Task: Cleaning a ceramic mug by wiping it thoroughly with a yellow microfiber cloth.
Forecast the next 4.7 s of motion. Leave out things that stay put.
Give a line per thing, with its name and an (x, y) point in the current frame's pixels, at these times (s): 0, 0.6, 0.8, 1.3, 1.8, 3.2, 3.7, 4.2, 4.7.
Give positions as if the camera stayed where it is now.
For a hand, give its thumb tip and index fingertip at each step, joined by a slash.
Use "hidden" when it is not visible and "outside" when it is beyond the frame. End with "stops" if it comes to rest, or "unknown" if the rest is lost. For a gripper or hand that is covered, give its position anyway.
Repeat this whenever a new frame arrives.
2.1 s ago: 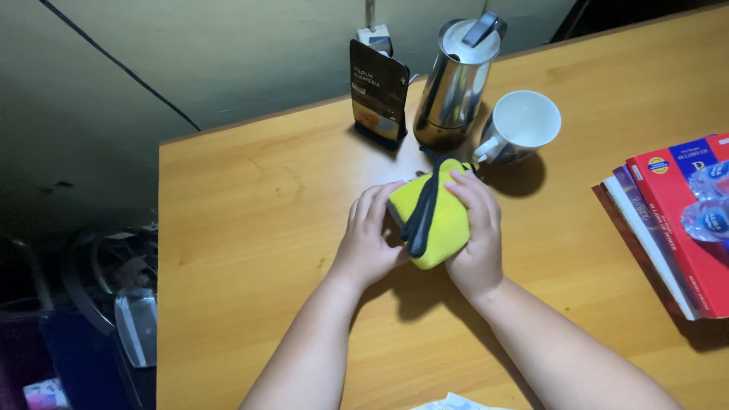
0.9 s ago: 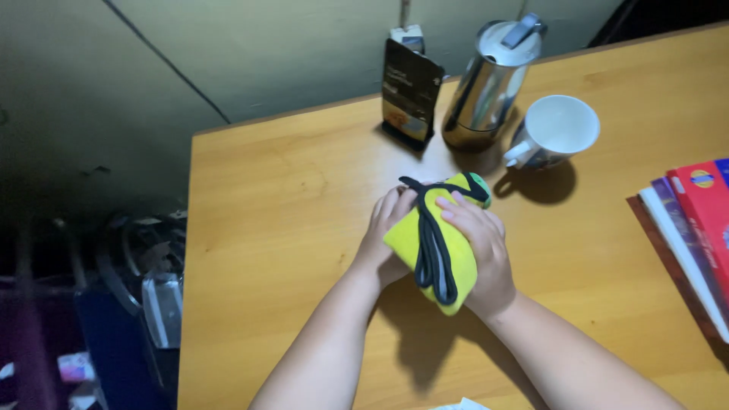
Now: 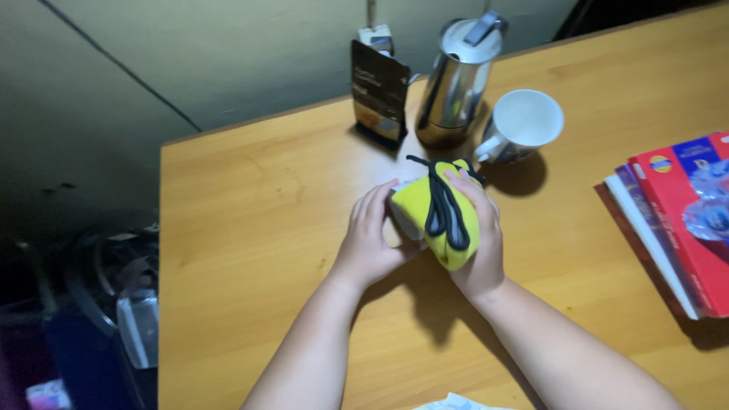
yellow microfiber cloth with black trim: (440, 213) (403, 248) (432, 216) (398, 255) (438, 210) (415, 237) (434, 229) (437, 223) (389, 280)
white mug with green colorful print: (404, 219) (452, 190) (400, 199) (457, 198) (406, 220) (392, 196) (402, 203) (399, 223) (450, 205)
left hand: (420, 245)/(395, 183) (416, 232)/(408, 192) (419, 249)/(399, 185) (418, 237)/(412, 192) (421, 249)/(397, 191) (418, 233)/(402, 197) (431, 255)/(401, 199) (431, 258)/(406, 197) (413, 217)/(407, 191)
right hand: (425, 223)/(452, 185) (399, 261)/(409, 225) (423, 227)/(445, 188) (399, 263)/(404, 225) (431, 219)/(461, 181) (413, 244)/(426, 209) (424, 232)/(458, 200) (424, 232)/(461, 192) (400, 278)/(394, 259)

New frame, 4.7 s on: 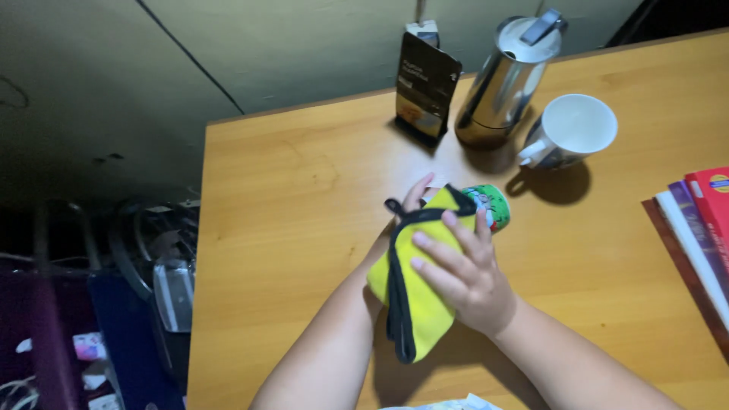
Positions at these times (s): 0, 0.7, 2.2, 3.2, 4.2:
yellow microfiber cloth with black trim: (417, 273) (429, 259) (461, 231) (438, 258) (467, 240)
white mug with green colorful print: (484, 206) (502, 209) (438, 198) (490, 204) (441, 197)
left hand: (444, 215)/(440, 188) (453, 211)/(465, 199) (458, 258)/(439, 187) (449, 227)/(419, 165) (455, 246)/(452, 185)
right hand: (427, 272)/(424, 252) (430, 261)/(446, 234) (449, 241)/(489, 201) (427, 271)/(440, 236) (449, 245)/(473, 214)

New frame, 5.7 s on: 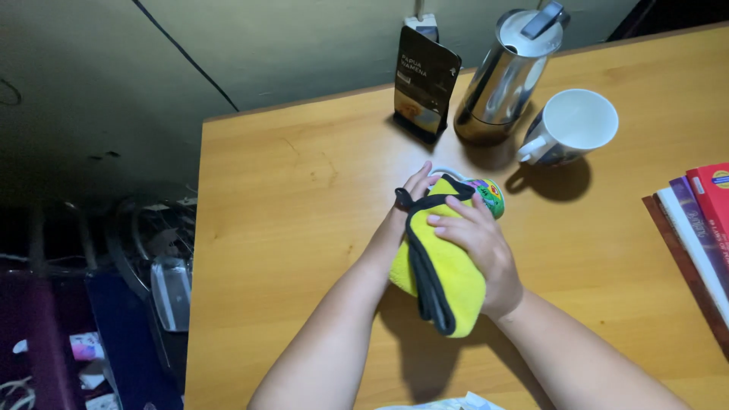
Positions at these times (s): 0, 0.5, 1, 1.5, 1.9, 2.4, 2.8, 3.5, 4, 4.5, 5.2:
yellow microfiber cloth with black trim: (439, 257) (484, 216) (461, 238) (448, 249) (485, 225) (434, 260) (456, 235) (429, 242) (463, 200) (423, 261) (442, 235)
white mug with green colorful print: (482, 196) (443, 204) (441, 176) (489, 195) (441, 197) (475, 193) (439, 176) (477, 189) (425, 193) (455, 182) (424, 181)
left hand: (433, 208)/(437, 177) (454, 247)/(438, 176) (449, 233)/(437, 174) (446, 227)/(428, 172) (449, 229)/(437, 178) (433, 201)/(435, 177) (446, 228)/(437, 177) (412, 183)/(430, 172) (433, 228)/(415, 165) (399, 182)/(416, 164) (434, 228)/(410, 172)
right hand: (426, 273)/(436, 233) (481, 205)/(497, 182) (440, 243)/(465, 210) (441, 245)/(461, 215) (460, 224)/(488, 201) (427, 267)/(440, 232) (441, 235)/(463, 207) (421, 254)/(437, 216) (449, 203)/(471, 174) (417, 271)/(425, 230) (435, 246)/(459, 201)

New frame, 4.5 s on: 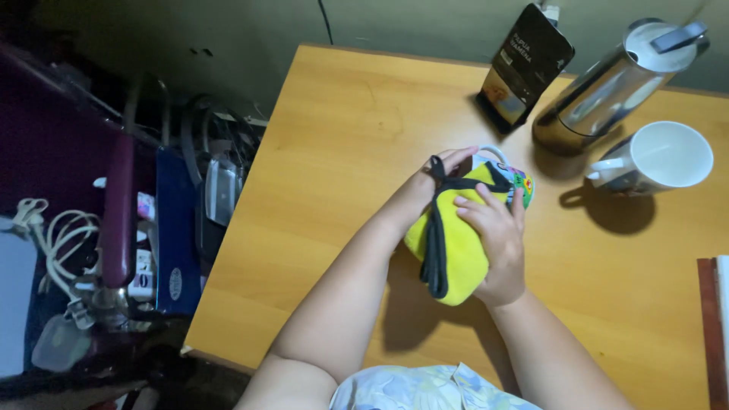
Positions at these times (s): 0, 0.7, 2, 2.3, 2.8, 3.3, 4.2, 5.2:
yellow microfiber cloth with black trim: (450, 237) (478, 220) (494, 215) (470, 220) (490, 214) (444, 234) (444, 230) (470, 215)
white mug with green colorful print: (507, 180) (472, 171) (471, 179) (464, 173) (473, 177) (504, 194) (505, 192) (462, 172)
left hand: (452, 162)/(475, 150) (469, 216)/(466, 156) (468, 229)/(467, 160) (459, 204)/(465, 157) (468, 226)/(468, 158) (452, 187)/(463, 166) (442, 165)/(461, 163) (458, 205)/(463, 159)
right hand: (441, 246)/(464, 209) (467, 229)/(508, 194) (477, 225)/(523, 193) (472, 228)/(504, 195) (472, 227)/(519, 194) (439, 247)/(456, 214) (444, 241)/(458, 207) (465, 225)/(493, 192)

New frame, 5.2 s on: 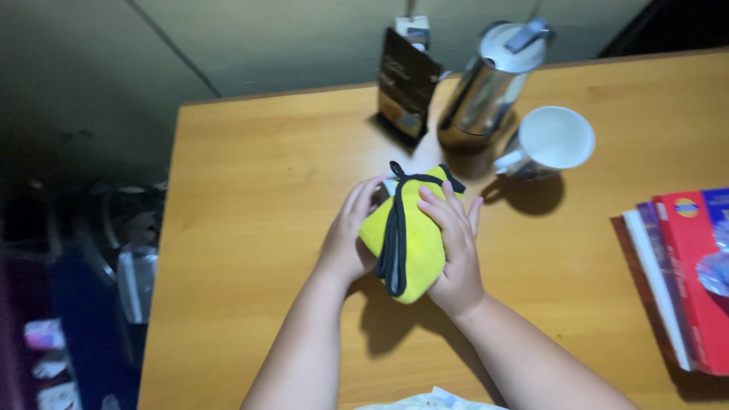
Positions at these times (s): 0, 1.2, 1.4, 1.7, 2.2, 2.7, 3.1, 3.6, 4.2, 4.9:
yellow microfiber cloth with black trim: (404, 236) (502, 352) (571, 408) outside outside (672, 380) (528, 170) (510, 178) (425, 241) (446, 217)
white mug with green colorful print: (390, 188) (473, 252) (531, 298) outside outside outside hidden hidden hidden hidden
white mug with blue picture print: (548, 143) (548, 143) (548, 143) (548, 143) (548, 143) (548, 143) (460, 204) (420, 189) (441, 175) (432, 173)
left hand: (393, 226)/(384, 179) (463, 287)/(476, 248) (533, 375)/(552, 314) outside outside (531, 178)/(524, 154) (440, 199)/(422, 212) (413, 204)/(383, 164) (409, 195)/(407, 168) (433, 225)/(418, 165)
right hand: (404, 246)/(419, 208) (500, 368)/(506, 327) outside/(579, 383) outside outside (645, 368)/(654, 348) (512, 178)/(525, 160) (485, 186)/(482, 168) (417, 248)/(420, 209) (439, 227)/(465, 181)

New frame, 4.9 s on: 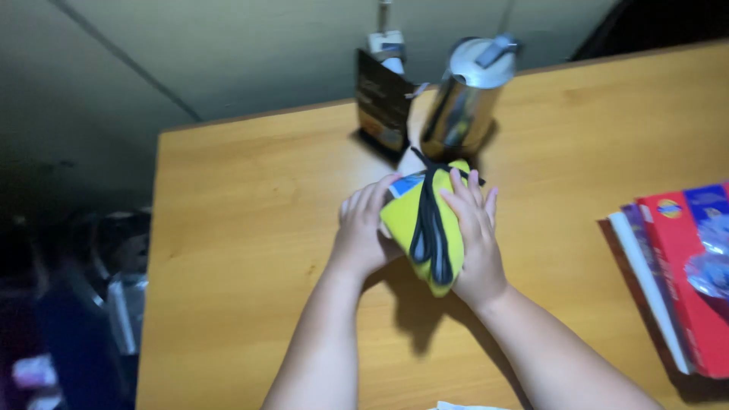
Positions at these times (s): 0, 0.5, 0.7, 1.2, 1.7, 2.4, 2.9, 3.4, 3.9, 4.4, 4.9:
yellow microfiber cloth with black trim: (427, 228) (408, 240) (437, 213) (403, 251) (436, 211) (443, 218) (403, 261) (441, 218) (418, 234) (417, 226) (456, 200)
white mug with blue picture print: (408, 186) (441, 180) (411, 195) (428, 184) (411, 189) (413, 190) (434, 185) (411, 187) (446, 175) (392, 185) (416, 200)
left hand: (417, 235)/(397, 177) (406, 220)/(388, 177) (421, 241)/(395, 177) (399, 211)/(389, 179) (412, 234)/(392, 171) (414, 231)/(395, 174) (396, 203)/(396, 170) (411, 230)/(394, 172) (410, 210)/(399, 171) (399, 211)/(385, 163) (416, 235)/(395, 167)
right hand: (421, 238)/(443, 191) (407, 253)/(416, 209) (425, 230)/(462, 181) (402, 266)/(404, 221) (432, 227)/(461, 181) (444, 220)/(466, 186) (402, 267)/(407, 235) (435, 223)/(464, 189) (416, 243)/(426, 206) (413, 242)/(425, 201) (449, 213)/(473, 174)

